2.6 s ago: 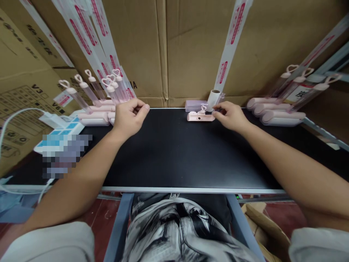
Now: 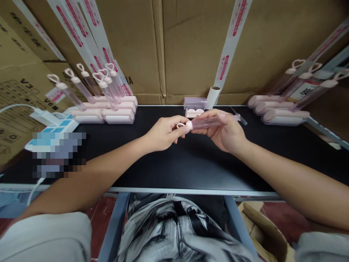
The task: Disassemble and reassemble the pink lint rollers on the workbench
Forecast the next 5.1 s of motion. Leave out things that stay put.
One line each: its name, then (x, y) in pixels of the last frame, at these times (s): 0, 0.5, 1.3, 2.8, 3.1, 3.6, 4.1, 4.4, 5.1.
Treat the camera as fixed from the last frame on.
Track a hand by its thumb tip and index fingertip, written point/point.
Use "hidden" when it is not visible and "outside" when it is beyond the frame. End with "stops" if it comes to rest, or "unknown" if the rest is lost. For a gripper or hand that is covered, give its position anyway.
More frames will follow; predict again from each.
clear pink handle tube: (213, 122) (212, 131) (216, 141) (186, 138) (188, 150) stops
pink heart-shaped handle cap: (185, 127) (186, 131) (186, 139) hidden (167, 151) stops
white adhesive roll: (213, 97) (213, 97) (213, 97) (213, 97) (212, 97) (214, 97) (223, 87) (220, 90) (203, 109)
left hand: (192, 129)/(190, 127) (193, 138)/(189, 135) (194, 150)/(174, 145) (178, 142)/(175, 140) (181, 121)/(179, 122) (191, 111)/(192, 105) (193, 113)/(193, 107) (194, 101)/(192, 98) (195, 106)/(194, 109)
right hand: (216, 113)/(202, 120) (213, 133)/(197, 126) (216, 148)/(196, 136) (217, 105)/(214, 101) (217, 95)/(217, 88) (216, 95)/(220, 91) (218, 81)/(227, 71) (216, 90)/(226, 72) (195, 113)/(200, 101)

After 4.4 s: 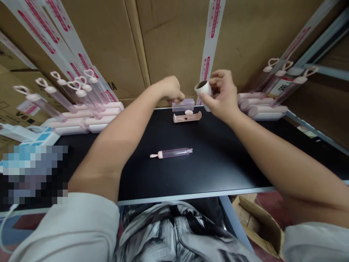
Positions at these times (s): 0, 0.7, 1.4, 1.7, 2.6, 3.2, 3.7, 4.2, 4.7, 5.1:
white adhesive roll: (203, 92) (180, 117) (151, 120) (147, 121) (150, 119) (143, 131) (140, 120) (122, 110) (140, 125) (139, 130)
pink roller frame: (188, 118) (188, 118) (188, 118) (188, 118) (188, 118) (187, 117) (186, 116) (175, 114) (173, 131) (171, 131)
round pink end cap: (189, 113) hidden hidden hidden (172, 114) (160, 120) (148, 106) (128, 90) (156, 103) (161, 106)
left hand: (181, 104)/(178, 101) (180, 110)/(180, 113) (147, 108)/(140, 114) (147, 109)/(141, 115) (149, 112)/(145, 116) (172, 133)/(166, 124) (161, 120)/(157, 126) (146, 104)/(149, 118) (162, 115)/(161, 134) (170, 132)/(167, 133)
right hand: (200, 93)/(208, 75) (181, 117)/(185, 105) (183, 111)/(190, 106) (189, 114)/(192, 108) (176, 120)/(174, 117) (173, 128)/(155, 115) (193, 123)/(189, 115) (181, 115)/(187, 99) (174, 119)/(171, 106) (172, 120)/(170, 111)

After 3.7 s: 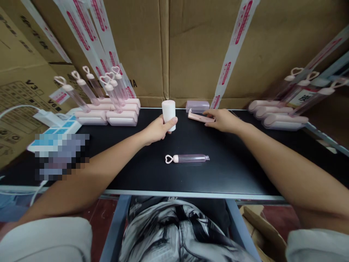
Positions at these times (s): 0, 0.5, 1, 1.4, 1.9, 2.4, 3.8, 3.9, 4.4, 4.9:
clear pink handle tube: (192, 158) (192, 158) (192, 158) (192, 158) (192, 158) (192, 158) (193, 134) (193, 131) (192, 122) (188, 131)
pink heart-shaped handle cap: (171, 159) (171, 159) (171, 159) (171, 159) (171, 159) (171, 159) (195, 141) (213, 143) (212, 147) hidden
white adhesive roll: (169, 114) (160, 101) (178, 116) (180, 119) (181, 130) (181, 132) (161, 112) (161, 113) (160, 113) (161, 117)
pink roller frame: (200, 117) (193, 113) (191, 129) (191, 128) (194, 124) (196, 128) (170, 114) (171, 114) (170, 115) (171, 119)
round pink end cap: (168, 103) (156, 86) (179, 100) (184, 104) (193, 129) (191, 133) hidden hidden hidden hidden
left hand: (178, 118)/(172, 124) (169, 101)/(166, 115) (182, 113)/(177, 132) (190, 129)/(183, 131) (174, 141)/(174, 132) (171, 139)/(170, 130) (172, 123)/(171, 116) (172, 125)/(172, 116) (170, 125)/(171, 116) (172, 133)/(174, 123)
right hand: (206, 125)/(202, 116) (200, 114)/(206, 100) (193, 118)/(190, 106) (194, 118)/(189, 110) (191, 129)/(196, 124) (187, 142)/(197, 131) (190, 148)/(184, 141) (195, 144)/(190, 135) (194, 135)/(205, 123) (191, 133)/(183, 126)

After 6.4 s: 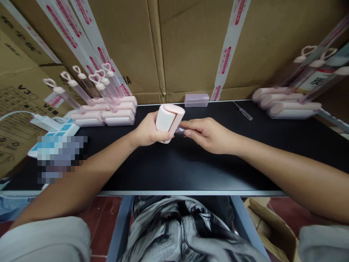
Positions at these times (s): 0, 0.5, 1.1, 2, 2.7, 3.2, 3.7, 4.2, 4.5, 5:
clear pink handle tube: (182, 132) (182, 131) (186, 129) (186, 124) (186, 126) (190, 120) (186, 108) (189, 105) (196, 106) (212, 90)
pink heart-shaped handle cap: hidden hidden (215, 142) (212, 144) (212, 135) (213, 128) (211, 108) (212, 98) (220, 91) (231, 64)
white adhesive roll: (165, 122) (166, 120) (172, 123) (171, 115) (171, 117) (170, 112) (163, 104) (166, 108) (175, 111) (192, 117)
pink roller frame: (176, 121) (173, 124) (178, 125) (177, 121) (176, 122) (172, 116) (167, 109) (166, 112) (174, 119) hidden
translucent purple roller cover: (197, 100) (197, 100) (198, 100) (167, 109) (171, 116) (168, 111) (162, 104) (165, 107) (174, 111) (192, 120)
left hand: (175, 136)/(173, 125) (177, 131)/(173, 115) (193, 105)/(195, 94) (164, 113)/(164, 114) (170, 127)/(170, 125) (166, 111)/(168, 117) (158, 106)/(166, 112) (159, 108)/(169, 116) (165, 106)/(179, 122) (172, 111)/(178, 128)
right hand: (184, 134)/(174, 131) (180, 137)/(179, 135) (188, 135)/(189, 136) (187, 128)/(189, 130) (187, 131)/(188, 132) (191, 109)/(190, 111) (223, 111)/(221, 110) (197, 112)/(203, 91) (191, 111)/(193, 110) (202, 97)/(203, 93)

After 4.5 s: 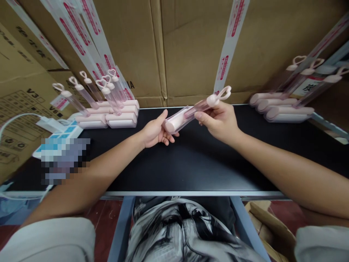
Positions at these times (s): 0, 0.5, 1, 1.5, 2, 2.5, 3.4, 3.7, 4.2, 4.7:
clear pink handle tube: (197, 109) (212, 95) (251, 84) (246, 82) (251, 82) stops
pink heart-shaped handle cap: (220, 96) (229, 72) (261, 67) (257, 65) (261, 66) stops
white adhesive roll: (177, 114) (193, 120) hidden hidden hidden hidden hidden (241, 104) stops
pink roller frame: (179, 121) (195, 116) (235, 103) (241, 98) (237, 100) stops
translucent purple roller cover: (176, 114) (193, 122) (234, 108) hidden hidden hidden hidden (241, 106) stops
small clear-handled screwdriver: (241, 116) (241, 116) (241, 116) (241, 116) (241, 116) (241, 116) (241, 116) (213, 110) (217, 110) hidden
pink lint roller with heart handle: (118, 114) (118, 114) (118, 114) (118, 114) (118, 114) (118, 114) (121, 115) (142, 118) (152, 119) (159, 118)
translucent purple roller cover: hidden hidden hidden hidden hidden hidden (126, 125) (146, 128) (157, 131) (170, 128)
white adhesive roll: hidden hidden hidden hidden hidden hidden (125, 123) (146, 126) (156, 129) (169, 127)
left hand: (167, 109)/(180, 125) (174, 114)/(179, 130) (180, 128)/(179, 135) (182, 133)/(180, 136) (183, 135)/(180, 136) (182, 136)/(180, 136) (126, 111)/(118, 113) (147, 113)/(139, 115) (157, 114)/(150, 117) (162, 109)/(157, 115)
right hand: (193, 114)/(194, 113) (202, 101)/(203, 98) (246, 90)/(250, 83) (223, 103)/(228, 95) (233, 103)/(235, 98) (233, 102)/(234, 99) (213, 103)/(213, 103) (212, 116)/(213, 114) (218, 115)/(220, 114) (197, 118)/(198, 109)

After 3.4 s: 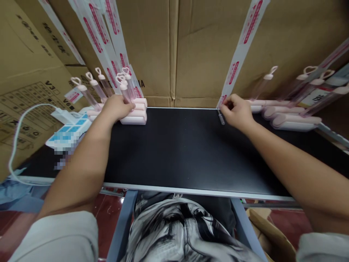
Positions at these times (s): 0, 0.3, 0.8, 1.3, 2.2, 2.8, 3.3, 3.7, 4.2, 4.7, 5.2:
small clear-handled screwdriver: (221, 117) (220, 113) (223, 113) hidden hidden (228, 118) stops
pink lint roller with heart handle: (131, 111) (152, 115) (162, 117) (169, 116) (132, 82) (140, 93) (187, 117) (184, 133) (182, 145) (181, 148) (170, 143)
translucent purple roller cover: (134, 122) (154, 126) (164, 129) (178, 127) (196, 102) (183, 105) (171, 107) stops
white adhesive roll: (134, 119) (154, 124) (164, 127) (178, 126) (153, 87) (161, 101) (201, 119) (192, 133) (185, 144) (187, 148) (190, 141)
left hand: (135, 108)/(128, 109) (156, 111)/(148, 113) (166, 112)/(159, 115) (173, 108)/(166, 114) (117, 63)/(129, 85) (138, 75)/(139, 95) (190, 126)/(181, 134) (192, 142)/(192, 128) (184, 146)/(179, 142) (187, 160)/(179, 147) (179, 152)/(176, 140)
right hand: (221, 106)/(221, 106) (218, 119)/(219, 117) (224, 118)/(226, 118) (204, 119)/(206, 111) (192, 102)/(202, 92) (165, 107)/(168, 101) (193, 119)/(194, 110) (184, 145)/(183, 130) (180, 150)/(177, 142) (182, 154)/(180, 148) (185, 153)/(181, 138)

